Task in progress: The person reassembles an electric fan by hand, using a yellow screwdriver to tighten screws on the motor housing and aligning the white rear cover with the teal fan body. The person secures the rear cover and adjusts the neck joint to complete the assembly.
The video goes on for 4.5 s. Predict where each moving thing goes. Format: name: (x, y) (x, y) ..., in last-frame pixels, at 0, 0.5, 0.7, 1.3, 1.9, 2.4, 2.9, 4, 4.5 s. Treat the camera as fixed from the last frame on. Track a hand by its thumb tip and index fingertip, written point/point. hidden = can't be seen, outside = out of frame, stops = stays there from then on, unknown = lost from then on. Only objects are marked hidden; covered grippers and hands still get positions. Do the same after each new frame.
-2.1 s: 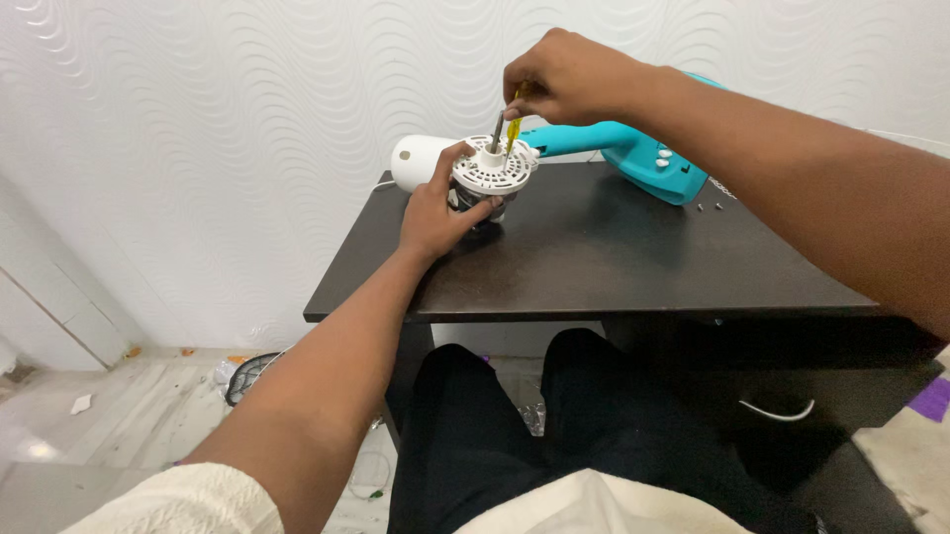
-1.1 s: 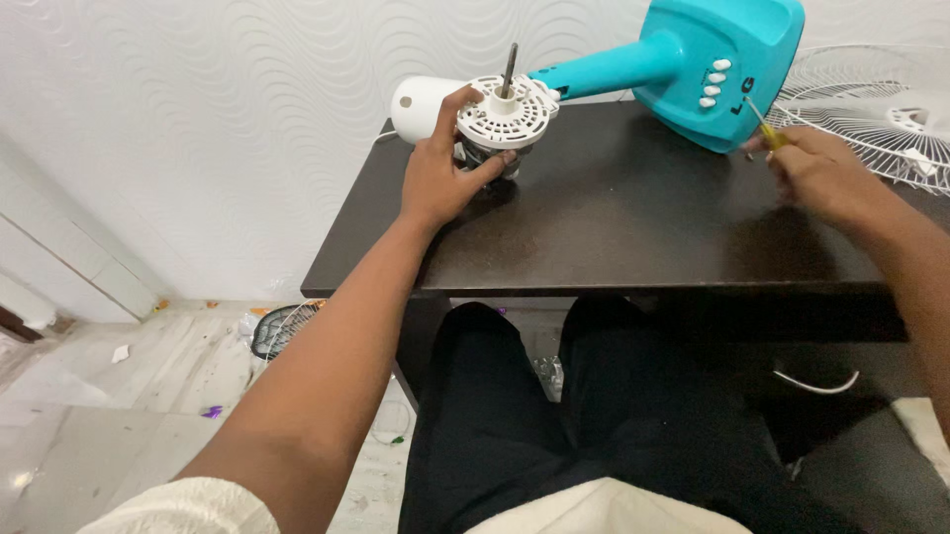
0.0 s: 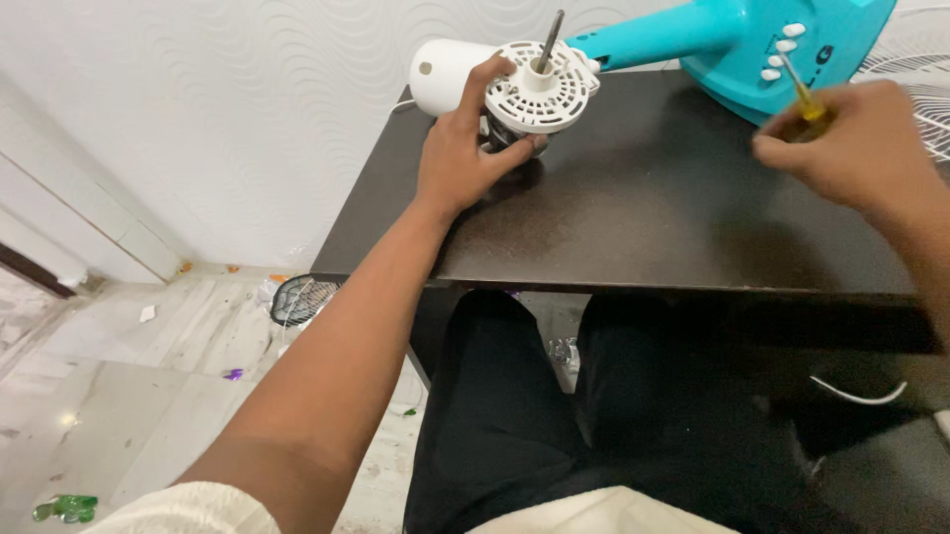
yellow screwdriver: (807, 101) (679, 48) (619, 23) (570, 17) (605, 212) (776, 137) (712, 163) (636, 42) hidden
teal fan with white motor head: (536, 92) (542, 104) (541, 103) (537, 106) (534, 103) (543, 107) (543, 111) (527, 101) (532, 106)
small metal screw: (811, 138) (811, 138) (811, 138) (811, 138) (811, 138) (811, 138) (669, 194) (574, 69) hidden
left hand: (544, 142)/(509, 66) (534, 158)/(505, 61) (538, 155)/(503, 56) (536, 155)/(497, 55) (533, 156)/(496, 55) (536, 160)/(504, 58) (534, 163)/(509, 68) (532, 148)/(486, 61) (530, 153)/(493, 61)
right hand: (769, 150)/(785, 140) (578, 23)/(575, 36) (566, 36)/(567, 39) (550, 73)/(545, 53) (584, 225)/(613, 182) (728, 128)/(722, 134) (674, 193)/(681, 177) (574, 70)/(577, 55) (556, 59)/(545, 57)

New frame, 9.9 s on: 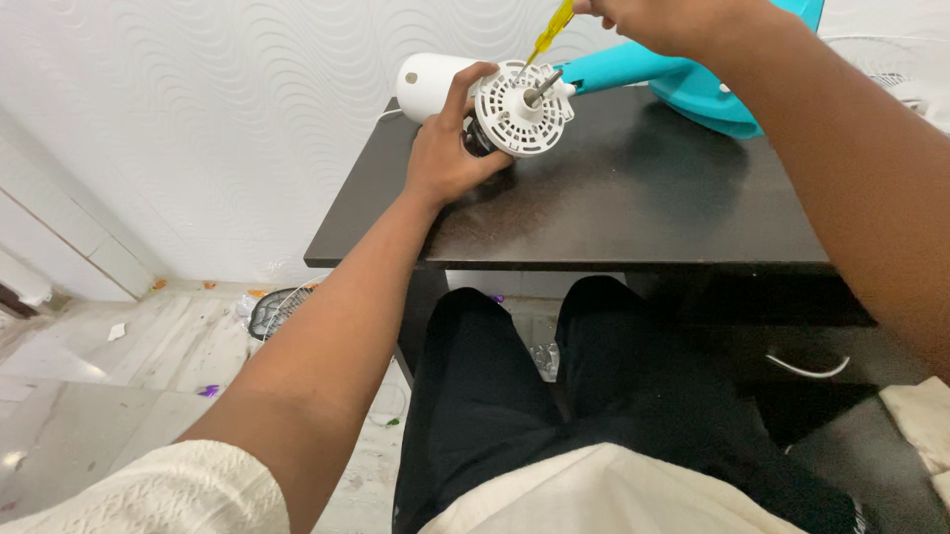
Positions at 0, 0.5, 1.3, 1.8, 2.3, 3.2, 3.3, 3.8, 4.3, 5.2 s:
yellow screwdriver: (554, 28) (553, 42) (557, 39) (548, 31) (552, 36) (561, 46) (559, 39) stops
right hand: (589, 6)/(615, 7) (570, 2)/(588, 30) (579, 9)/outside (579, 7)/(586, 16) unknown

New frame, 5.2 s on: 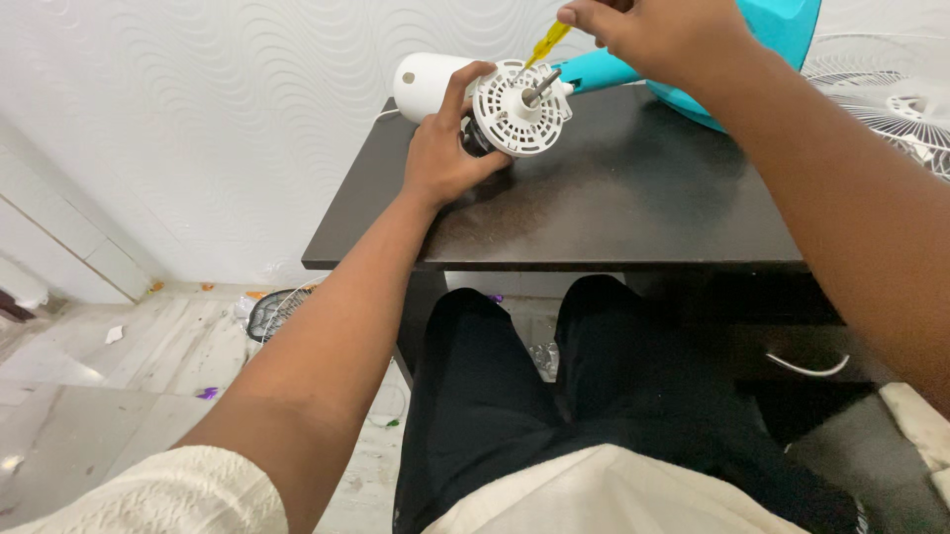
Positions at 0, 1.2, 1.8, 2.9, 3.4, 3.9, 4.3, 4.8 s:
yellow screwdriver: (551, 40) (697, 160) (687, 158) stops
small metal screw: hidden hidden hidden hidden (548, 74) (529, 85) stops
right hand: (576, 21)/(599, 26) (715, 161)/(749, 180) (766, 152)/(777, 141) (786, 100)/(791, 102) (552, 81)/(559, 69) (534, 89)/(541, 73) (535, 89)/(540, 72) (537, 92)/(540, 80)

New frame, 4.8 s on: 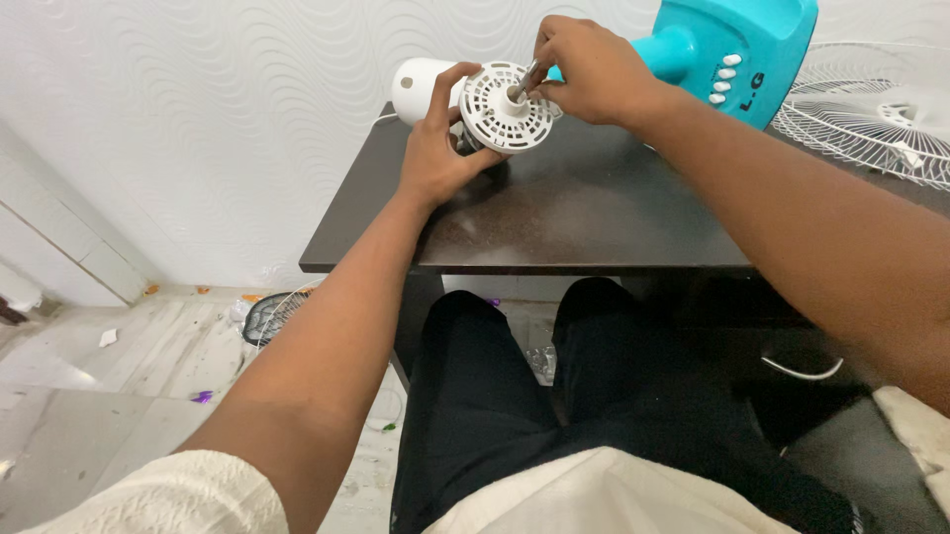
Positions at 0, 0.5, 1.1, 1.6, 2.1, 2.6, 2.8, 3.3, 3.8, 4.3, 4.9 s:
yellow screwdriver: (684, 162) (684, 162) (684, 162) (684, 162) hidden hidden hidden hidden hidden hidden (641, 109)
right hand: (534, 98)/(537, 85) (527, 98)/(539, 77) (540, 92)/(541, 75) (538, 96)/(542, 76) (534, 98)/(536, 80) (534, 93)/(539, 79) (536, 94)/(538, 83) (533, 94)/(541, 85) (531, 92)/(533, 81) (635, 132)/(653, 118) (636, 111)/(641, 97)

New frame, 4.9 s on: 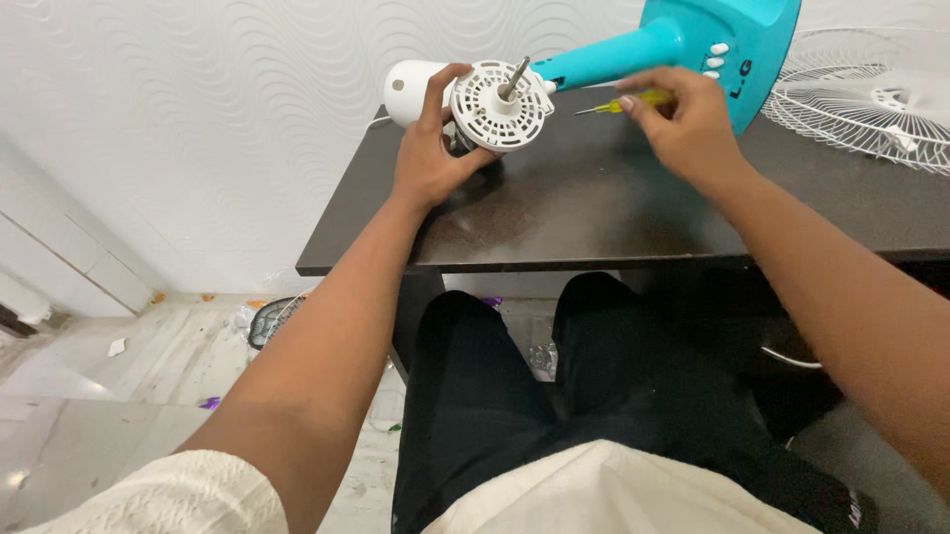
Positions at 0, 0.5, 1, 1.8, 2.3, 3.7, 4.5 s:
yellow screwdriver: (626, 104) (572, 57) (560, 56) (550, 53) (548, 51) (553, 65) (554, 66)
right hand: (624, 106)/(628, 92) (588, 52)/(581, 39) (572, 48)/(574, 41) (563, 33)/(579, 32) (568, 27)/(576, 26) (564, 24)/(601, 38) (568, 29)/(609, 47)

